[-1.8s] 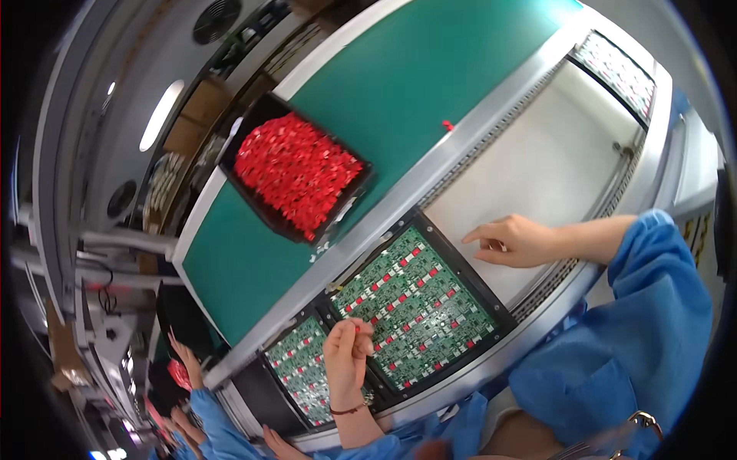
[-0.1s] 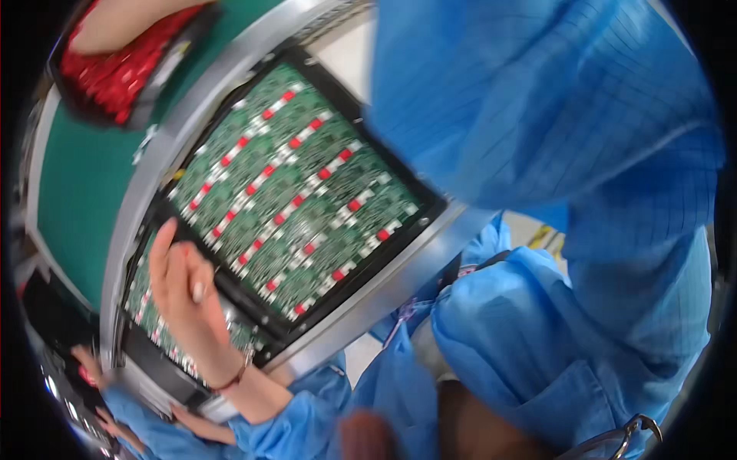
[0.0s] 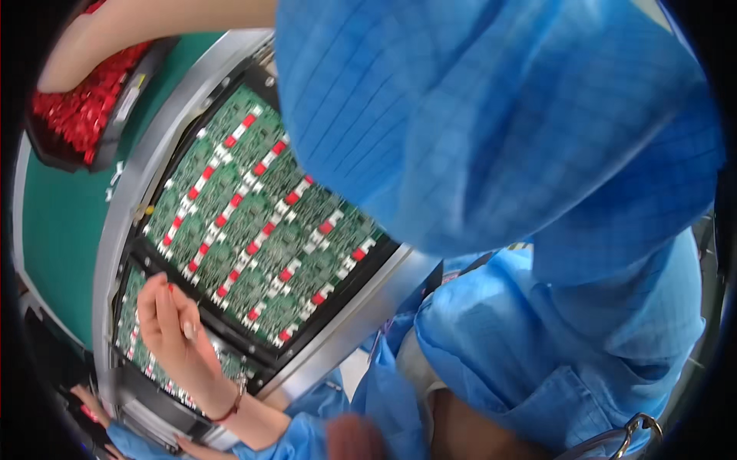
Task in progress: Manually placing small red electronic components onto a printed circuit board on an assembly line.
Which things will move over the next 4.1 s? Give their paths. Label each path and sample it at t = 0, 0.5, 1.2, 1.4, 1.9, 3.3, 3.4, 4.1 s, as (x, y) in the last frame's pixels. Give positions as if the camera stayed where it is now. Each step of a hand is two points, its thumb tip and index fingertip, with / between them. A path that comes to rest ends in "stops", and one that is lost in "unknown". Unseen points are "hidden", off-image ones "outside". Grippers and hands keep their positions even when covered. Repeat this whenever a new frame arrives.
small red connector: (170, 289) (181, 279) (187, 310) (192, 309) (225, 307) (231, 247) (240, 230) (212, 224)
small red connector: hidden hidden (362, 194) (374, 219) (363, 206) hidden hidden hidden
left hand: (160, 294)/(159, 273) (171, 281)/(172, 269) (187, 310)/(184, 289) (188, 309)/(181, 285) (241, 314)/(219, 296) (262, 274)/(258, 258) (257, 262)/(255, 244) (219, 235)/(205, 229)

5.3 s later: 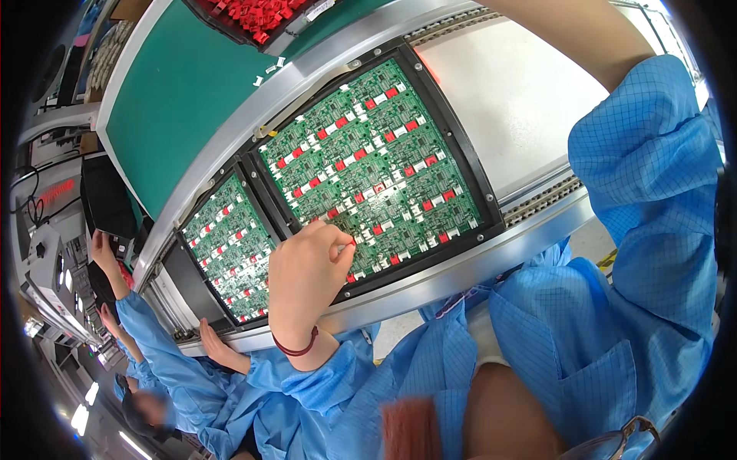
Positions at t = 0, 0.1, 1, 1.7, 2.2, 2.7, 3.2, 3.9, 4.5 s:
small red connector: (352, 243) (355, 242) (421, 251) (332, 219) (360, 209) (358, 234) (350, 249) stops
small red connector: hidden hidden (425, 255) (417, 235) (408, 236) (402, 225) (396, 225) stops
small red connector: hidden hidden hidden hidden hidden hidden (353, 277) (369, 276) (369, 273)
left hand: (346, 249)/(341, 244) (348, 249)/(344, 241) (421, 266)/(428, 240) (321, 233)/(319, 219) (346, 225)/(341, 215) (351, 244)/(343, 234) (356, 284)/(352, 273) (365, 282)/(359, 281) (364, 281)/(359, 276)
right hand: outside outside (439, 266)/(431, 261) (431, 238)/(415, 232) (420, 240)/(410, 229) (416, 232)/(407, 221) (412, 208)/(397, 201) (405, 212)/(397, 205) (398, 211)/(394, 203)

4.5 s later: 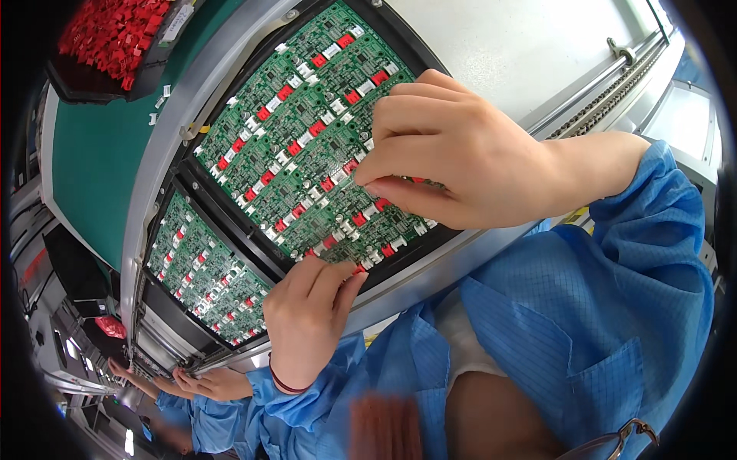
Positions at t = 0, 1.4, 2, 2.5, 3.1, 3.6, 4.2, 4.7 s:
black tray with green circuit board panel: (320, 154) (320, 154) (320, 154) (320, 154) (320, 154) (320, 154) (320, 154) (342, 167)
small red connector: hidden (227, 285) (260, 279) (288, 256) (415, 242) (421, 231) (431, 226) (435, 264)
small red connector: hidden hidden (429, 73) (434, 173) (468, 191) (474, 197) (487, 206) (499, 216)
left hand: (355, 277)/(347, 273) (257, 260)/(262, 229) (283, 250)/(291, 240) (302, 249)/(296, 227) (401, 252)/(401, 236) (411, 248)/(406, 233) (412, 249)/(410, 237) (224, 314)/(221, 295)
right hand: (382, 189)/(376, 180) outside (443, 70)/(432, 53) (460, 167)/(446, 155) (478, 191)/(472, 181) (485, 201)/(496, 191) (496, 201)/(501, 188) (467, 101)/(451, 56)

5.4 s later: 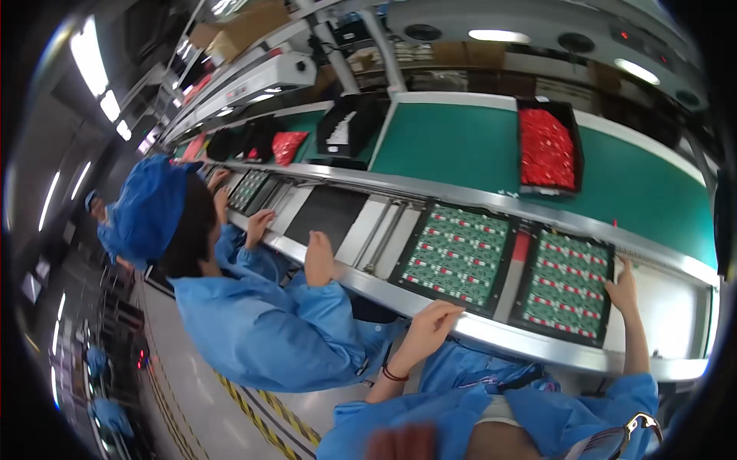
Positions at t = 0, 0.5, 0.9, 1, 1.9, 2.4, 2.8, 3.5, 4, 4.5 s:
black tray with green circuit board panel: (567, 287) (608, 295) (641, 300) stops
handful of small red connectors: hidden hidden hidden hidden hidden hidden (526, 159) (485, 220) (488, 220) hidden
small red connector: hidden hidden hidden hidden hidden hidden hidden hidden (542, 273) (531, 288)
left hand: (453, 315)/(459, 309) (399, 360)/(401, 353) (410, 326)/(413, 318) (444, 289)/(448, 282) (496, 232)/(495, 231) (500, 220)/(503, 220) (493, 199)/(503, 208) (489, 209)/(500, 209) (486, 202)/(492, 210) (462, 193)/(468, 196)

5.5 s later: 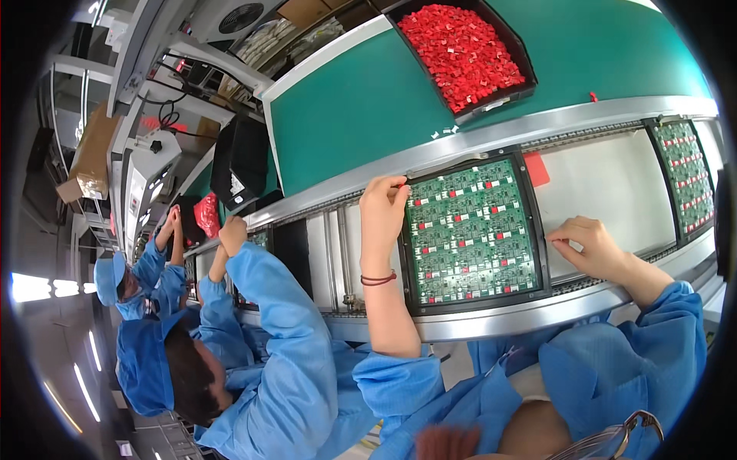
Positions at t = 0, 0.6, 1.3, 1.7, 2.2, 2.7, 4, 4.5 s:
small red connector: (548, 239) (542, 235) (535, 239) (534, 242) (529, 238) (532, 236) (545, 217) (552, 207)
left hand: (405, 187)/(401, 179) (426, 198)/(425, 179) (425, 198)/(426, 183) (428, 195)/(428, 183) (427, 195)/(428, 185) (430, 189)/(430, 179) (451, 195)/(449, 190) (443, 186)/(442, 176)
right hand: (559, 246)/(554, 242) (554, 244)/(548, 239) (546, 249)/(541, 244) (543, 251)/(538, 244) (537, 248)/(529, 241) (539, 245)/(533, 238) (557, 222)/(552, 217) (555, 200)/(550, 197)

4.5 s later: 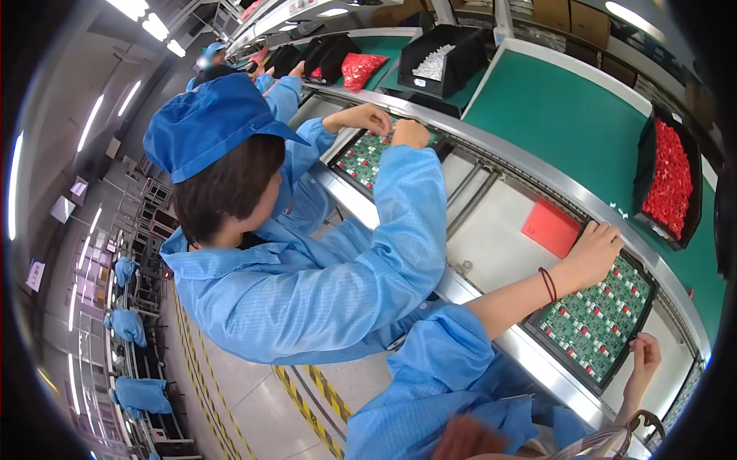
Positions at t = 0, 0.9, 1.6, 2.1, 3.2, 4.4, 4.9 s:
small red connector: (634, 343) (666, 323) (641, 291) (640, 295) (641, 294) (636, 298) hidden
left hand: (607, 258)/(612, 251) (625, 258)/(628, 255) (625, 255)/(624, 252) (624, 256)/(624, 251) (616, 246)/(617, 242) (592, 231)/(590, 227) (573, 212)/(568, 204)
right hand: (640, 341)/(639, 336) (668, 325)/(669, 320) (640, 297)/(640, 287) (639, 300)/(642, 286) (641, 298)/(646, 277) (662, 232)/(663, 218) (665, 197)/(666, 181)

